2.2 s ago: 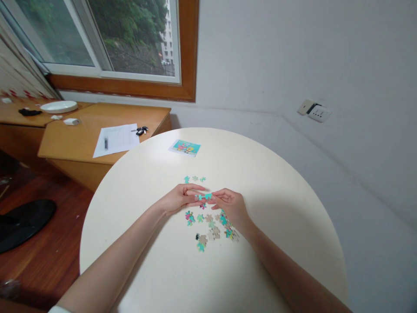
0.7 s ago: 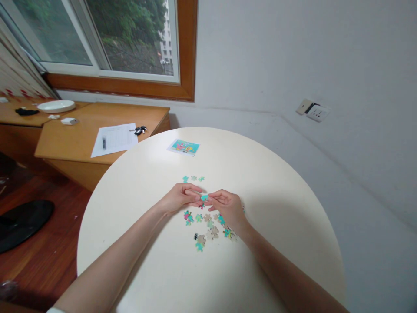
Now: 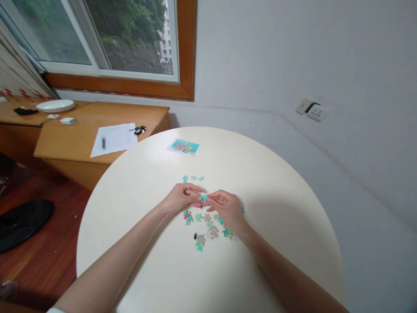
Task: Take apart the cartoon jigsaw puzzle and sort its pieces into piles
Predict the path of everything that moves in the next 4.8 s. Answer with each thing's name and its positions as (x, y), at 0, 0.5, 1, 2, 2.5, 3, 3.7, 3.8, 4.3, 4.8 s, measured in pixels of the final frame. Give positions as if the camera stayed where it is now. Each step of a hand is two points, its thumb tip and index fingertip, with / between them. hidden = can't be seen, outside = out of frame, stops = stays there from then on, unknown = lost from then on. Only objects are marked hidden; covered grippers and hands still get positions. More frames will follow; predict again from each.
teal puzzle piece: (203, 198) (201, 194) (177, 179) (177, 183) stops
left hand: (205, 200)/(203, 193) (202, 196)/(199, 191) (177, 179)/(176, 180) (174, 182)/(175, 185) (173, 174)/(171, 180) (166, 174)/(170, 171) (172, 172)/(167, 174) (171, 173)/(168, 175) (170, 175)/(169, 178) (169, 177)/(168, 176)

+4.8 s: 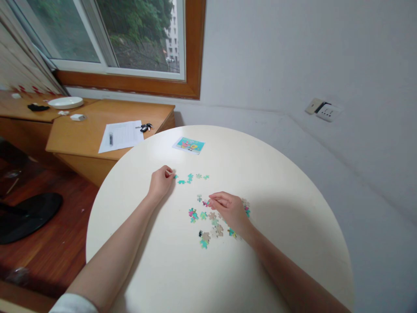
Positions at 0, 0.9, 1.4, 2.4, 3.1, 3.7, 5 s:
blue and pink puzzle piece: (212, 216) (212, 215) (211, 208) (216, 206) stops
teal puzzle piece: hidden hidden hidden (226, 218) (226, 216) (217, 203) (200, 185)
left hand: (174, 175)/(173, 174) (191, 183)/(191, 187) (192, 184)/(191, 189) (192, 185)/(191, 189) (192, 185)/(191, 189) (206, 197)/(202, 200) (198, 185)/(197, 191)
right hand: (210, 200)/(209, 200) (211, 218)/(209, 212) (213, 211)/(209, 211) (221, 206)/(222, 210) (226, 221)/(228, 219) (217, 200)/(219, 199) (216, 226)/(214, 222)

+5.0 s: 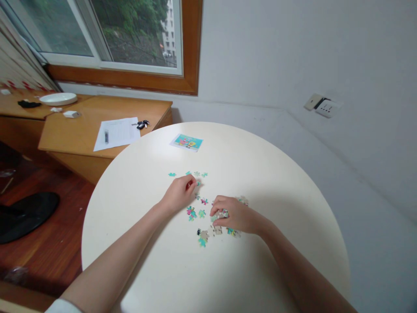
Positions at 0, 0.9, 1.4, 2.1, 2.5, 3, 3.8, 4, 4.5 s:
teal puzzle piece: (198, 183) (178, 170) (180, 173) stops
pale green puzzle piece: hidden hidden hidden (211, 215) (211, 215) (210, 217) (210, 199) stops
left hand: (196, 183)/(195, 188) (174, 171)/(178, 170) (176, 175)/(180, 174) (175, 176)/(179, 171) (176, 176)/(180, 171) (176, 175)/(179, 171) (207, 202)/(209, 199) stops
right hand: (214, 224)/(212, 220) (212, 224)/(213, 218) (213, 224)/(213, 219) (210, 220)/(213, 215) (210, 220)/(211, 216) (210, 221)/(211, 217) (214, 198)/(213, 197) stops

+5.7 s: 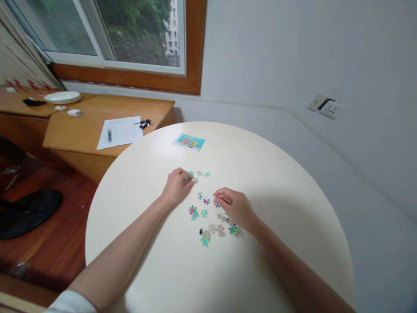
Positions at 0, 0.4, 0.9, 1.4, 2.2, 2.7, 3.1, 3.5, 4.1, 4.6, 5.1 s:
right hand: (216, 199)/(213, 198) (220, 196)/(217, 197) (231, 211)/(228, 205) (230, 212)/(229, 207) (235, 208)/(232, 208) (223, 219)/(222, 218) (224, 217)/(224, 221) (216, 215)/(220, 220) (215, 230)/(213, 226) (213, 219)/(212, 224) (215, 217)/(208, 223)

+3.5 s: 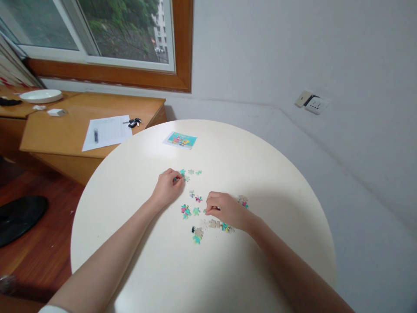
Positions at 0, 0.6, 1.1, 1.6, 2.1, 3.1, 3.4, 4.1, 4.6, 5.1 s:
teal puzzle piece: (203, 223) (204, 224) (202, 218) (205, 220) (205, 220) (206, 220) (205, 222) (207, 203) (214, 189) (210, 193)
left hand: (180, 179)/(183, 182) (180, 179)/(183, 182) (180, 179)/(183, 181) (180, 179)/(183, 181) (180, 179)/(183, 181) (180, 179)/(183, 181) (182, 177)/(185, 180) (190, 182)/(185, 191) (195, 194)/(197, 195) (202, 200)/(202, 204)
right hand: (208, 212)/(212, 217) (207, 227)/(205, 223) (205, 217)/(204, 221) (207, 214)/(201, 220) (208, 221)/(209, 217) (209, 222)/(206, 220) (209, 221)/(207, 222) (208, 204)/(205, 206) (216, 188)/(211, 186) (212, 192)/(209, 190)

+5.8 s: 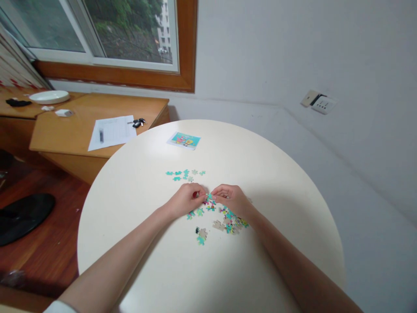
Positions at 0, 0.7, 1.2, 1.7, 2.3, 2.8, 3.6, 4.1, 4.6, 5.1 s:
teal puzzle piece: (210, 197) (179, 175) (167, 170) (164, 169) stops
pale green puzzle piece: (203, 233) (203, 233) (203, 233) (203, 233) (203, 232) (204, 223) stops
left hand: (206, 196)/(200, 203) (177, 171)/(178, 176) (163, 167)/(163, 171) (160, 167)/(160, 170) stops
right hand: (210, 198)/(211, 196) (211, 197)/(209, 195) (211, 197)/(209, 195) (212, 196)/(209, 197) (202, 237)/(202, 232) (204, 225)/(208, 227) (207, 218)/(209, 222) (207, 225)/(206, 219) (209, 223)/(208, 223) (208, 223)/(204, 220)

